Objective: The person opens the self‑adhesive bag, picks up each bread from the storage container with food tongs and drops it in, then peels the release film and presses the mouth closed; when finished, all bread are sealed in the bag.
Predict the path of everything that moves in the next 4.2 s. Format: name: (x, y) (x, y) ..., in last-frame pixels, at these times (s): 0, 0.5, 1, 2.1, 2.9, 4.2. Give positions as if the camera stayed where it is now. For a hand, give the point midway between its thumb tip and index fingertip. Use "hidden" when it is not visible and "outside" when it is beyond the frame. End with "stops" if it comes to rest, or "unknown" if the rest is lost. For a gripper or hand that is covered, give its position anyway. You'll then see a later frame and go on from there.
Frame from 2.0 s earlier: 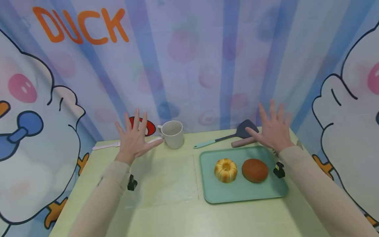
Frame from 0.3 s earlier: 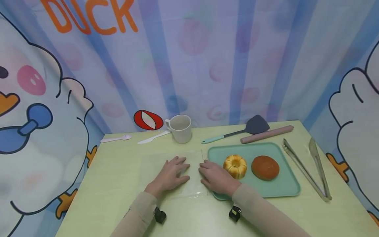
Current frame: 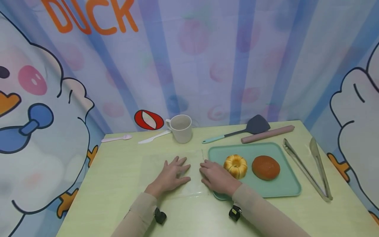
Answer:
left hand: (190, 168) (189, 167) (185, 167) (178, 159) stops
right hand: (199, 171) (200, 171) (200, 171) (200, 170) (250, 153) unknown

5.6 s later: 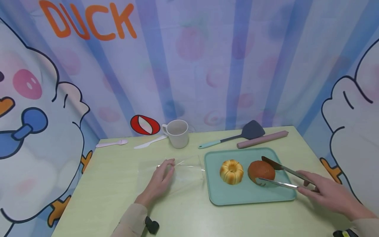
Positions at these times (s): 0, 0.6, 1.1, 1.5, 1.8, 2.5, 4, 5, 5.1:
round brown bun: (261, 172) (261, 172) (261, 172) (261, 168) (260, 157) (230, 153) (194, 171) (192, 172) (192, 173)
metal food tongs: (287, 178) (286, 179) (286, 178) (285, 175) (284, 166) (257, 159) (218, 167) (215, 168) (214, 169)
right hand: (285, 175) (282, 177) (282, 177) (282, 174) (282, 166) (254, 159) (217, 164) (214, 165) (214, 165)

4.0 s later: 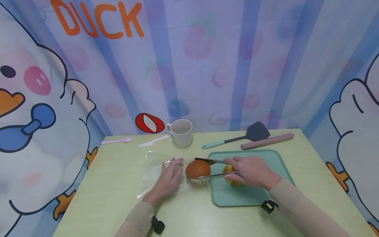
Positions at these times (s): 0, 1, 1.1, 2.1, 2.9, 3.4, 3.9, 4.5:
round brown bun: (198, 171) (195, 172) (195, 173) (186, 173) (184, 176) (183, 175) (182, 175) (180, 177)
metal food tongs: (222, 168) (219, 169) (218, 169) (206, 170) (201, 172) (197, 173) (203, 171) (221, 169)
right hand: (220, 165) (217, 165) (217, 165) (206, 168) (201, 171) (198, 171) (202, 169) (220, 165)

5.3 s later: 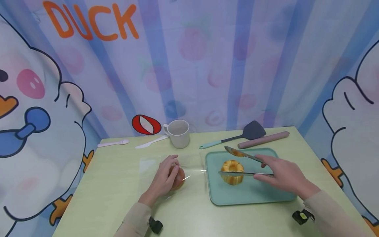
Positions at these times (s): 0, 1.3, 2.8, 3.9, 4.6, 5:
yellow fluted ring bread: (232, 172) (232, 171) (201, 170) (195, 172) stops
metal food tongs: (251, 166) (258, 174) (228, 168) (221, 169) (219, 171) (221, 173)
right hand: (248, 163) (255, 170) (227, 166) (218, 165) (216, 168) (218, 169)

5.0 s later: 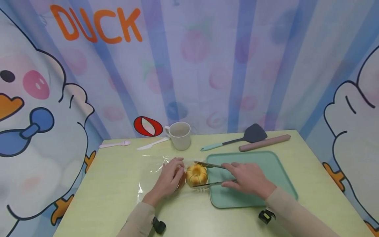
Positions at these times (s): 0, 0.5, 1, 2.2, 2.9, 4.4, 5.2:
metal food tongs: (222, 175) (232, 172) (250, 163) (304, 167) (303, 168) (306, 175) (306, 175)
left hand: (184, 164) (184, 164) (184, 164) (184, 164) (184, 164) (204, 155) (204, 155)
right hand: (219, 171) (229, 168) (250, 162) (300, 166) (298, 168) (204, 184) (198, 189)

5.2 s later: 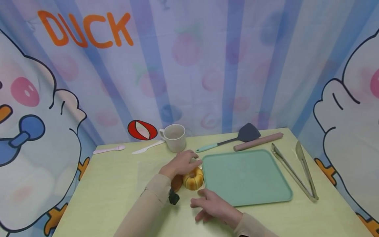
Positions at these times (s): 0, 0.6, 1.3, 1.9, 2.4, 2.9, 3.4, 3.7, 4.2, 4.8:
clear plastic self-adhesive bag: (172, 180) (172, 182) (188, 182) (189, 165) (194, 167) (185, 172) (185, 172) (185, 174) (187, 176) (187, 178)
round brown bun: (176, 183) (174, 185) (191, 180) (191, 169) (201, 173) (190, 186) (191, 187) stops
yellow fluted ring bread: (193, 178) (193, 178) (195, 160) (187, 152) (192, 159) (183, 166) (184, 169) (186, 169) (188, 170) (189, 171)
left hand: (199, 156) (194, 153) (178, 145) (165, 139) (165, 142) (157, 143) (161, 148) (164, 147) (175, 146) (182, 149)
right hand: (195, 190) (196, 186) (207, 160) (206, 144) (209, 139) (205, 141) (204, 143) (204, 140) (187, 147) (180, 148)

